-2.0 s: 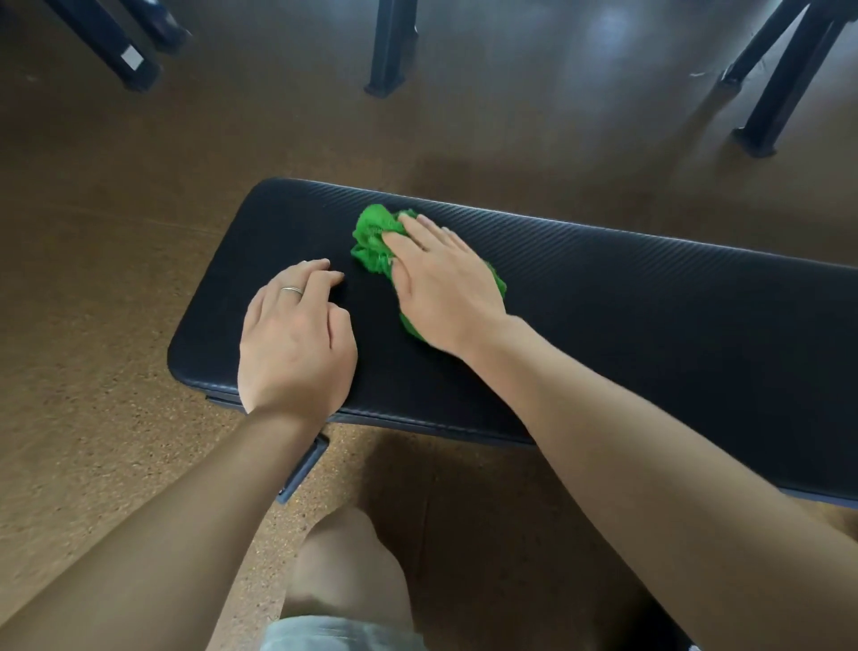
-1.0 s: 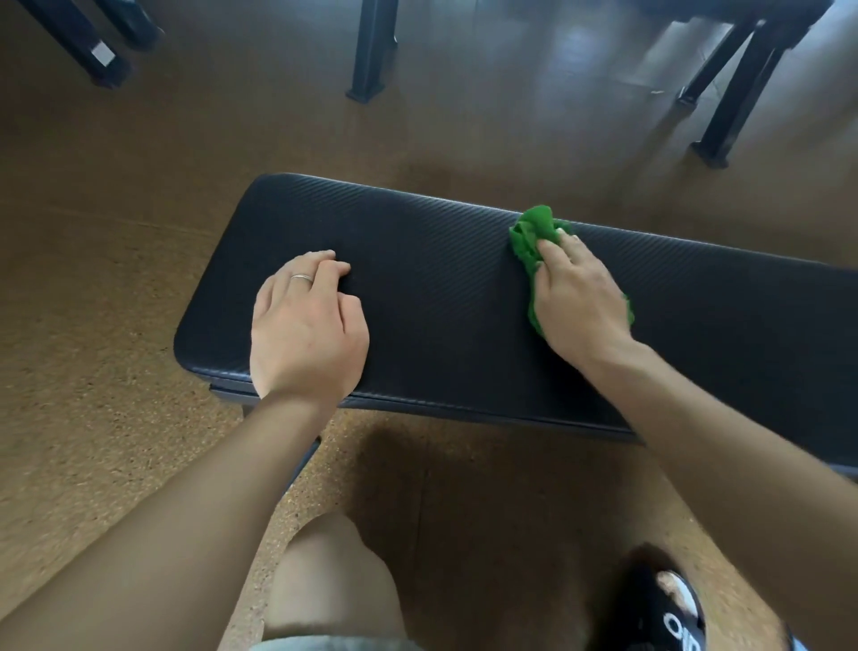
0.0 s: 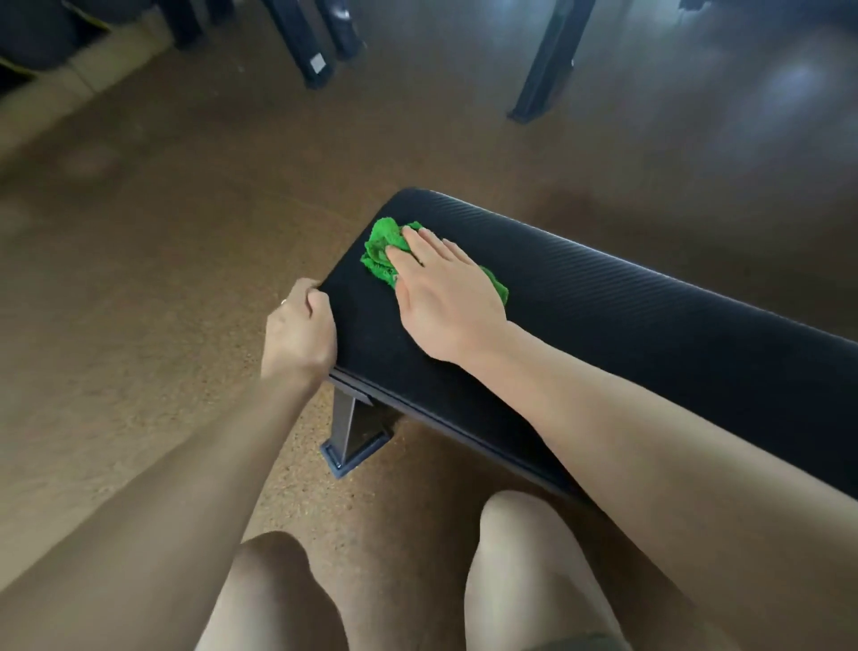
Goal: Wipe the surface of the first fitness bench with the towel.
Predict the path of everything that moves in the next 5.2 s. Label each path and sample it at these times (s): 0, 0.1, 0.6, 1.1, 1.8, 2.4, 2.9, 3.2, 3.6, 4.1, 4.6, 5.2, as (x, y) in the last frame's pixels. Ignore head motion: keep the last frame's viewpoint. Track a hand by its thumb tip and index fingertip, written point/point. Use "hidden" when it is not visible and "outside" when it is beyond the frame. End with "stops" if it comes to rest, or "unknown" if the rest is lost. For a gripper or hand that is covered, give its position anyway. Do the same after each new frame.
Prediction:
green towel: (421, 263) (414, 256) (415, 259) (346, 302) (330, 336) (366, 311) (352, 274) (476, 216) (503, 231) (540, 254) (418, 213) (357, 244)
left hand: (307, 293)/(322, 290) (308, 293)/(325, 293) (310, 297)/(320, 303) (282, 277)/(337, 305) (238, 272)/(302, 297) (287, 301)/(310, 306) (284, 305)/(316, 315) (283, 304)/(317, 312) (285, 305)/(320, 312) (286, 305)/(319, 314) (285, 305)/(318, 316) (273, 293)/(320, 305)
right hand: (401, 274)/(395, 245) (395, 266)/(389, 238) (397, 260)/(386, 240) (329, 324)/(317, 301) (336, 368)/(308, 347) (357, 314)/(353, 290) (327, 265)/(332, 272) (469, 201)/(473, 206) (477, 231)/(488, 224) (539, 252)/(533, 242) (395, 215)/(400, 202) (335, 248)/(337, 242)

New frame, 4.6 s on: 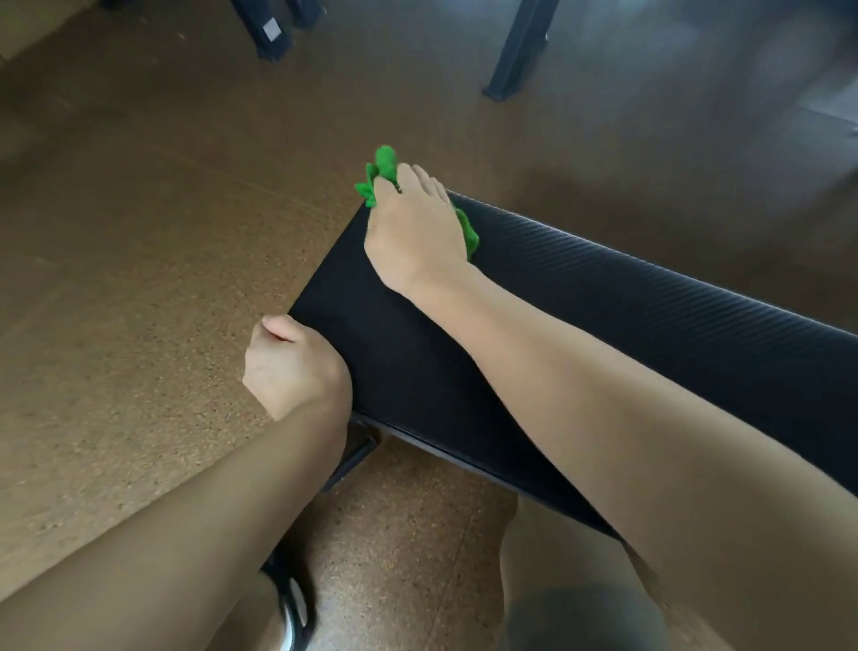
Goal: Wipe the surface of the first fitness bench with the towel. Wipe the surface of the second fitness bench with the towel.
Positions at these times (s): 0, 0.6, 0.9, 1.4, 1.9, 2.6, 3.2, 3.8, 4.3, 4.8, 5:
green towel: (409, 208) (341, 246) (308, 361) (335, 370) (367, 378) (495, 226) outside hidden hidden outside outside
left hand: (259, 323)/(300, 333) (244, 309)/(300, 318) (219, 307)/(275, 337) (229, 311)/(297, 332) (271, 322)/(309, 333) (272, 320)/(304, 335) outside unknown
right hand: (383, 212)/(387, 195) (316, 252)/(316, 244) (324, 412)/(285, 388) (346, 406)/(306, 385) (352, 392)/(327, 346) (477, 207)/(478, 214) outside unknown

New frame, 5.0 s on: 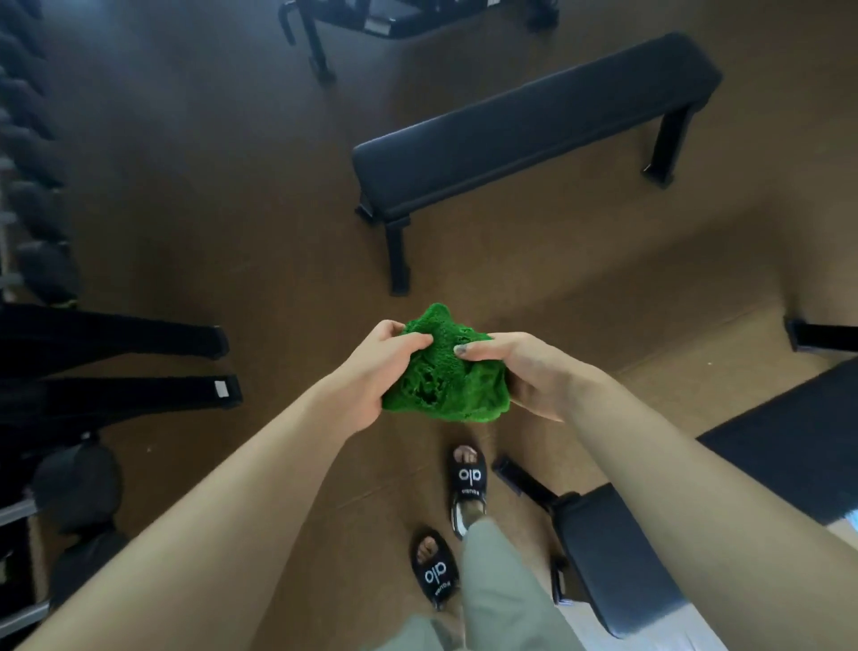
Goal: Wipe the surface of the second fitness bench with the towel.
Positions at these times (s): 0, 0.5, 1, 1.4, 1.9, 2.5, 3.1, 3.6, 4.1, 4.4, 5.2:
green towel: (445, 369) (412, 179) (380, 68) (423, 143) (419, 151) (423, 148) (396, 152) (405, 174) (396, 172) (382, 158) (362, 164)
left hand: (428, 335)/(421, 338) (408, 156)/(406, 168) (380, 67)/(370, 71) (443, 152)/(433, 155) (440, 154)/(428, 144) (436, 150)/(434, 136) (405, 153)/(405, 138) (415, 180)/(415, 165) (409, 179)/(405, 163) (387, 159)/(386, 144) (360, 160)/(351, 159)
right hand: (459, 353)/(447, 353) (476, 185)/(477, 193) (492, 119)/(490, 124) (474, 133)/(473, 134) (466, 153)/(466, 140) (466, 149)/(465, 139) (433, 146)/(428, 134) stops

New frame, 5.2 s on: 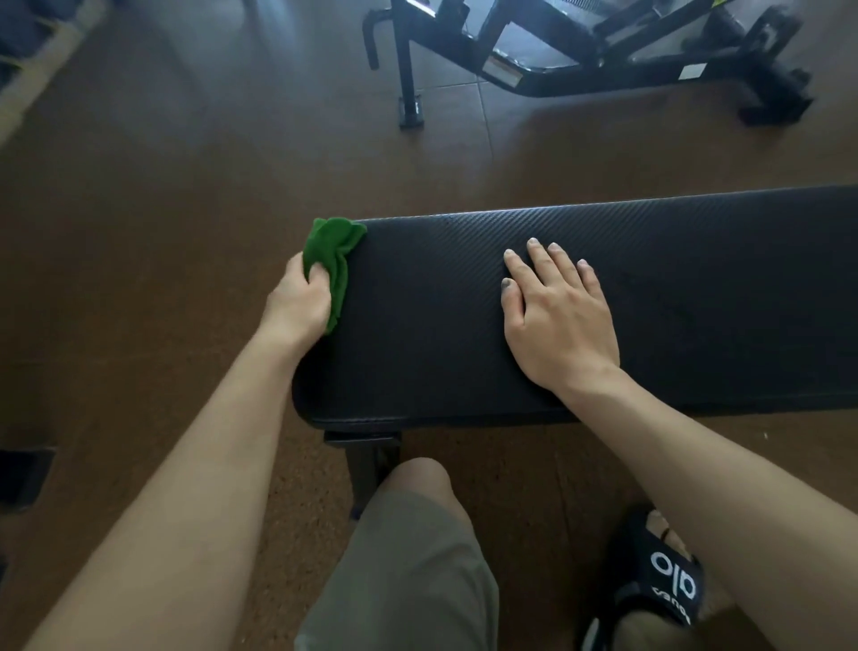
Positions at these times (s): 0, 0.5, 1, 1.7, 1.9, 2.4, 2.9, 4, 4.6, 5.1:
green towel: (327, 268) (303, 382) (475, 280) (520, 244) (549, 301) (589, 315) (619, 274) (670, 255) (759, 308) (790, 302)
left hand: (316, 261)/(311, 251) (308, 413)/(310, 409) (498, 308)/(501, 264) (558, 268)/(566, 243) (579, 348)/(601, 308) (621, 332)/(613, 274) (657, 280)/(637, 230) (706, 240)/(675, 203) (813, 319)/(760, 264) (843, 316)/(796, 262)
right hand: (512, 281)/(515, 246) (512, 281)/(514, 247) (616, 270)/(623, 244) (696, 301)/(712, 264) (699, 302)/(711, 267) (710, 303)/(711, 268) (741, 314)/(741, 271) (809, 257)/(785, 222) (840, 249)/(821, 213) outside/(846, 210)

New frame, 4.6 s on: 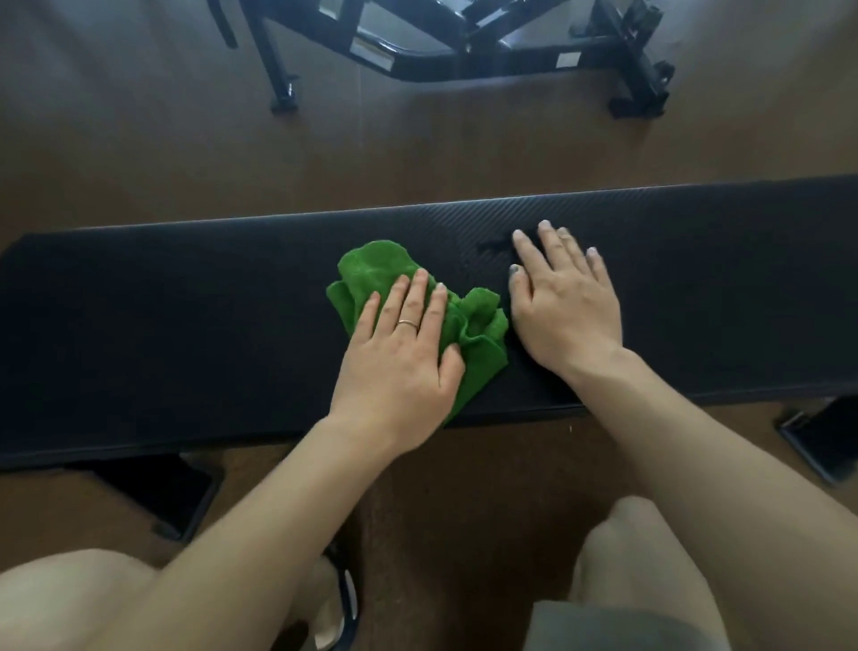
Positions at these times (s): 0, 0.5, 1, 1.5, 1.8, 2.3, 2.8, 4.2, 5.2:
green towel: (418, 326) (448, 319) (341, 389) (467, 373) (460, 359) (528, 370) (550, 329) (627, 278) (706, 341)
left hand: (451, 339)/(435, 280) (481, 336)/(467, 278) (355, 384)/(314, 347) (488, 421)/(459, 326) (507, 410)/(464, 318) (538, 420)/(532, 336) (594, 322)/(576, 263) (677, 278)/(647, 224) (748, 316)/(700, 270)
right hand: (517, 264)/(519, 225) (541, 250)/(542, 222) (539, 251)/(543, 223) (573, 257)/(570, 227) (655, 267)/(651, 236) (664, 270)/(657, 239) (664, 266)/(658, 238) (793, 247)/(787, 216) (807, 245)/(783, 214)

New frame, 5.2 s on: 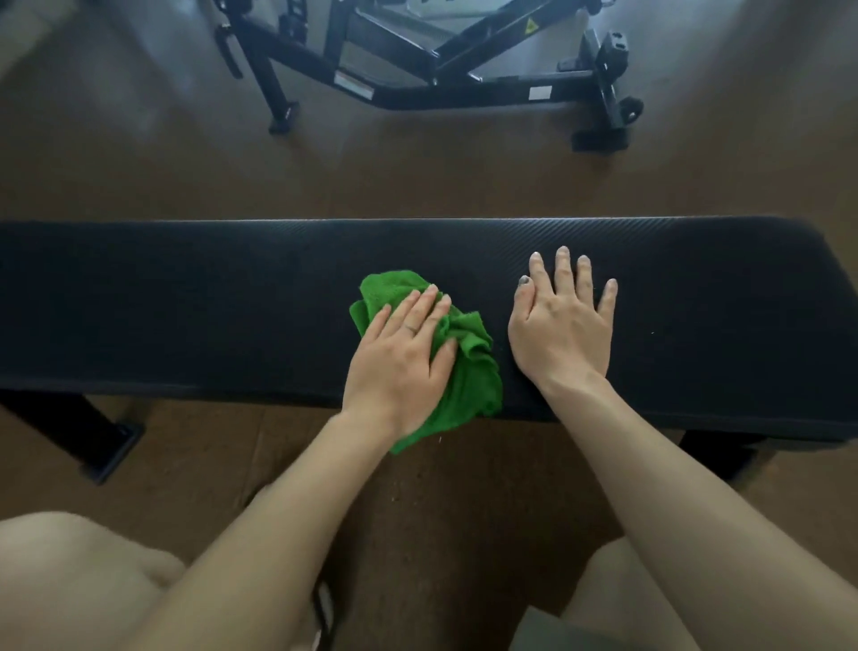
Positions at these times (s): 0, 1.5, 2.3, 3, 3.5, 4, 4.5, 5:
green towel: (426, 356) (531, 287) (542, 374) (582, 300) (599, 337) (621, 357) (651, 312) (673, 305)
left hand: (452, 337)/(442, 294) (569, 275)/(554, 244) (573, 362)/(571, 310) (609, 280)/(612, 239) (631, 325)/(630, 283) (669, 352)/(662, 300) (710, 309)/(686, 249) (747, 322)/(718, 248)
right hand: (531, 281)/(543, 252) (610, 272)/(620, 245) (658, 323)/(661, 284) (689, 300)/(691, 261) (707, 295)/(709, 261) (706, 294)/(713, 258) (774, 297)/(811, 264) (847, 308)/outside

